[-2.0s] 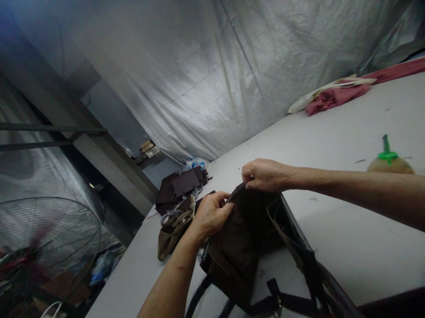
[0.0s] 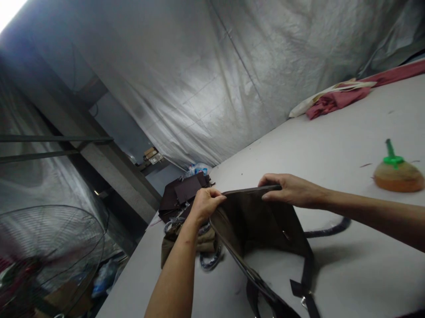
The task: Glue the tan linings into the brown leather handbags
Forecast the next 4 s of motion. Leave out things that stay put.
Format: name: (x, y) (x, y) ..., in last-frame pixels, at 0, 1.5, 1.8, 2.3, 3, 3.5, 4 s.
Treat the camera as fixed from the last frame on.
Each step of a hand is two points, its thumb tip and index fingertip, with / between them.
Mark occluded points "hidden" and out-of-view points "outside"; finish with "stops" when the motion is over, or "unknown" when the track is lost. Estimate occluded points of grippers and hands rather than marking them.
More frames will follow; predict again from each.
brown leather handbag with tan lining: (259, 237) (271, 248) (286, 247) (289, 255) (289, 257) (292, 258) (305, 253)
left hand: (226, 197)/(224, 200) (229, 205)/(224, 205) (237, 220)/(227, 200) (236, 217)/(233, 207) (236, 218)/(237, 206) (236, 217)/(239, 207) (240, 207)/(238, 206)
right hand: (263, 198)/(261, 193) (232, 203)/(235, 205) (247, 196)/(249, 200) (248, 203)/(236, 200) (239, 199)/(240, 208) (236, 200)/(238, 205) (239, 184)/(238, 183)

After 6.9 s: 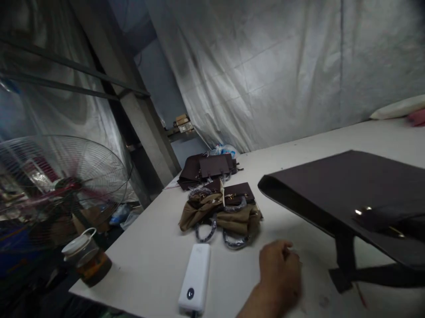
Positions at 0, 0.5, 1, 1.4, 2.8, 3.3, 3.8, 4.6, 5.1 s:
brown leather handbag with tan lining: hidden (209, 143) (211, 157) stops
brown leather handbag with tan lining: (238, 215) (238, 215) (238, 215) (238, 215) (351, 205) (404, 241) (378, 246) (313, 228) (286, 226)
left hand: (294, 258)/(294, 246) (290, 262)/(291, 250) (291, 252)/(288, 261) (301, 269)/(302, 269) (320, 173)/(297, 187) (325, 260)/(293, 270) (323, 267)/(300, 261) (256, 249)/(245, 251) (268, 260)/(246, 219)

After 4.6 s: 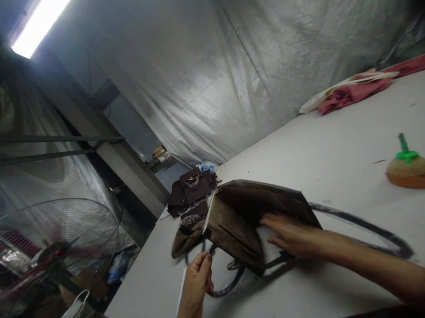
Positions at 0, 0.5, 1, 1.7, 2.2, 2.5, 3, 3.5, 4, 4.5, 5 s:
brown leather handbag with tan lining: (259, 221) (247, 225) (262, 223) (272, 255) (271, 262) (272, 261) (273, 260) (273, 249) (273, 246) (271, 249) (278, 250)
left hand: (210, 252)/(212, 257) (223, 258)/(208, 231) (245, 268)/(209, 221) (225, 229)/(221, 214) (225, 230)/(222, 217) (224, 226)/(223, 217) (226, 220)/(227, 217) (222, 216)/(225, 219) (222, 219)/(225, 222) (228, 221)/(228, 228) (240, 205)/(243, 202)

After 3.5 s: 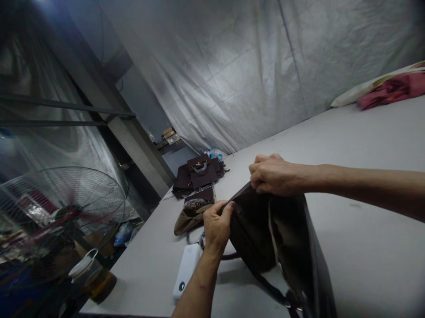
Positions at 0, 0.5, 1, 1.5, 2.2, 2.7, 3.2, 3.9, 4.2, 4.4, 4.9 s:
brown leather handbag with tan lining: (282, 243) (285, 240) (282, 242) (291, 243) (295, 244) (294, 243) (281, 241) (290, 220) (287, 215) stops
left hand: (234, 202)/(236, 206) (234, 205)/(237, 209) (241, 208)/(239, 215) (256, 193)/(259, 191) (261, 193)/(264, 188) (261, 185)/(257, 188) (217, 193)/(216, 196) (253, 187)/(253, 187) (248, 181)/(247, 183) (246, 180)/(246, 182) (248, 178)/(245, 180)
right hand: (258, 188)/(261, 193) (258, 182)/(266, 185) (259, 181)/(264, 186) (269, 182)/(264, 186) (269, 176)/(267, 179) (263, 176)/(260, 175) (313, 190)/(296, 188) (325, 189)/(308, 179) (306, 184)/(300, 174) (299, 174)/(295, 174) (289, 170)/(289, 174)

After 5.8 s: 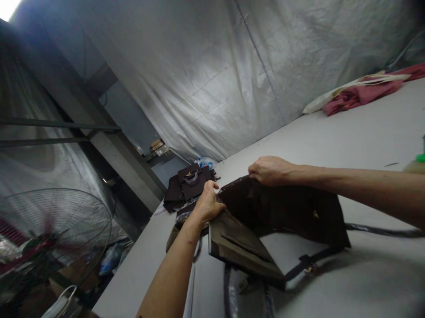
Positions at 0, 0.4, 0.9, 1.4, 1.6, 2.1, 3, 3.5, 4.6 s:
left hand: (227, 207)/(220, 188) (227, 199)/(225, 187) (231, 190)/(230, 187) (232, 189)/(235, 186) (232, 188)/(233, 189) (228, 187)/(229, 189) (222, 206)/(216, 193) (224, 200)/(223, 195) (226, 200)/(225, 198)
right hand: (252, 177)/(253, 180) (254, 178)/(257, 183) (255, 178)/(257, 183) (254, 179)/(257, 184) (254, 179)/(257, 184) (252, 181)/(257, 186) (236, 187)/(235, 188) (235, 187)/(234, 189) (230, 189)/(230, 189)

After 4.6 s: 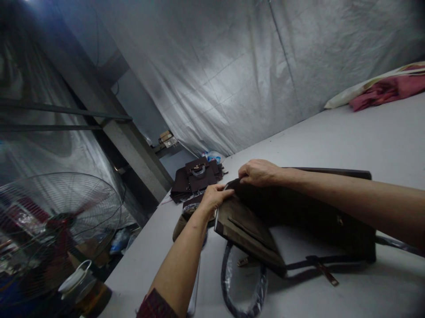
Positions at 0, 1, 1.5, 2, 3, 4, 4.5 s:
left hand: (237, 193)/(235, 191) (235, 189)/(237, 191) (238, 186)/(238, 186) (243, 189)/(240, 188) (239, 184)/(237, 190) (221, 207)/(221, 218) (222, 200)/(220, 211)
right hand: (242, 182)/(241, 182) (244, 185)/(240, 183) (242, 186)/(239, 185) (244, 188)/(242, 187) (253, 185)/(249, 187) (255, 177)/(257, 180) (243, 185)/(239, 187)

